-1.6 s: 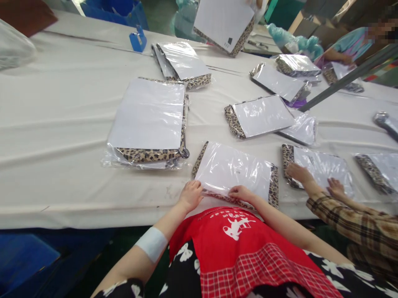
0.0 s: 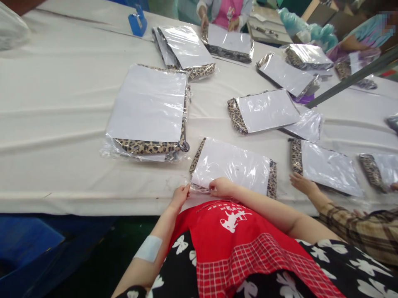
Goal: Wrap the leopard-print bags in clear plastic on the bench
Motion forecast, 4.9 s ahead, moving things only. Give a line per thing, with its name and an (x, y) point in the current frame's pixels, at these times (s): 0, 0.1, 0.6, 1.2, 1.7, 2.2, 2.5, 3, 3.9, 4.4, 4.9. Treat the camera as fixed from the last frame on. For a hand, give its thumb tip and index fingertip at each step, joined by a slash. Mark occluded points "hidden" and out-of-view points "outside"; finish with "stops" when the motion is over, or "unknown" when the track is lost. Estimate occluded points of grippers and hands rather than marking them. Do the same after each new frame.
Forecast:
left hand: (190, 183)/(189, 192) (189, 183)/(188, 194) (202, 178)/(202, 187) (191, 181)/(200, 182) (192, 180)/(198, 183) (188, 194)/(191, 189) (187, 192)/(188, 194) (186, 197)/(186, 200) (193, 199)/(193, 200) (194, 202)/(193, 205) (192, 194)/(195, 192)
right hand: (211, 196)/(211, 191) (206, 197)/(208, 192) (203, 197)/(205, 197) (199, 194)/(201, 192) (199, 195)/(201, 195) (200, 193)/(202, 193) (200, 192)/(202, 193) (193, 193)/(194, 190) (192, 189)/(192, 189) (192, 190)/(192, 193) unknown

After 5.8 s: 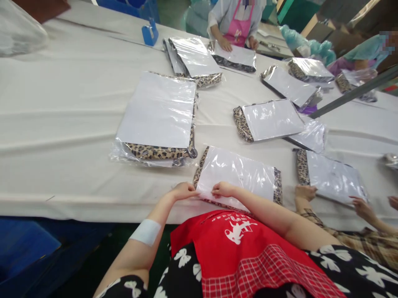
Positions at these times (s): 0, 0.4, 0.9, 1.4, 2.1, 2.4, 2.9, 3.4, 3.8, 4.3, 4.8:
leopard-print bag with white sheet in clear plastic: (238, 177) (236, 177) (237, 178) (237, 178) (235, 180) (237, 181) (236, 180) (238, 181) (237, 180) (238, 182) (260, 173)
left hand: (199, 192)/(194, 197) (197, 192)/(196, 195) (195, 179)/(195, 181) (203, 188)/(203, 182) (204, 186)/(201, 174) (204, 185)/(201, 174) (221, 209)/(229, 202) (206, 194)/(205, 180) (203, 189)/(198, 177) (204, 181)/(197, 184) (223, 156)/(228, 164)
right hand: (212, 193)/(213, 197) (212, 193)/(213, 197) (212, 192)/(214, 196) (211, 191)/(213, 195) (242, 207)/(239, 203) (240, 201)/(239, 200) (235, 204)/(235, 203) (280, 203)/(275, 203) (265, 205)/(261, 207) (251, 215)/(254, 199) (281, 203)/(277, 189)

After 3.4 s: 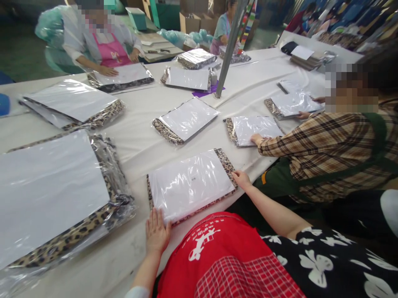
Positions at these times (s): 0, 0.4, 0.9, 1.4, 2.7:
leopard-print bag with white sheet in clear plastic: (191, 185) (190, 184) (191, 185) (195, 169) (195, 165)
left hand: (170, 220)/(162, 209) (165, 218)/(156, 210) (161, 210)/(159, 217) (120, 198)/(146, 192) (177, 208)/(178, 212)
right hand: (231, 175)/(229, 177) (222, 186)/(222, 189) (216, 203)/(212, 188) (221, 180)/(214, 171) (194, 164)/(189, 159)

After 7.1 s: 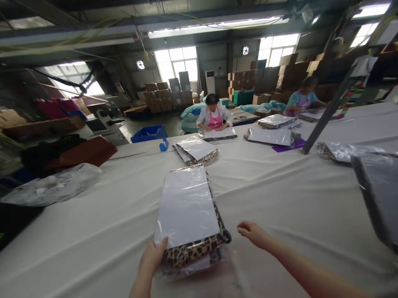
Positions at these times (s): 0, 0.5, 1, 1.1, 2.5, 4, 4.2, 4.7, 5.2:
leopard-print bag with white sheet in clear plastic: (189, 211) (195, 215) (231, 229) (240, 207) (275, 246) (298, 232) (288, 202) (277, 227) (276, 225)
left hand: (165, 237)/(159, 245) (174, 248)/(171, 255) (218, 273)/(214, 272) (235, 269)/(230, 265) (231, 274)/(231, 279) (260, 239)/(256, 237) (267, 215)/(256, 208) (261, 284)/(256, 264) (259, 269)/(257, 271)
right hand: (238, 228)/(237, 230) (222, 220)/(222, 223) (267, 239)/(262, 235) (287, 232)/(281, 225) outside (310, 206)/(308, 209) (320, 193)/(319, 196) (287, 273)/(288, 280) (320, 283)/(316, 282)

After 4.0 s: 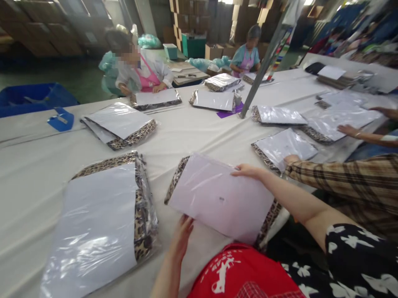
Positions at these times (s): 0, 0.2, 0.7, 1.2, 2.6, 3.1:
leopard-print bag with white sheet in clear plastic: (223, 197) (220, 172) (209, 199) stops
left hand: (189, 216)/(189, 212) (192, 197)/(186, 189) (189, 252)/(187, 236) (189, 240)/(189, 240) (190, 249)/(193, 235) (189, 242)/(191, 241)
right hand: (231, 175)/(231, 176) (239, 162)/(239, 163) (211, 233)/(211, 237) (233, 227)/(231, 228) (214, 229)/(204, 212) (214, 228)/(204, 212)

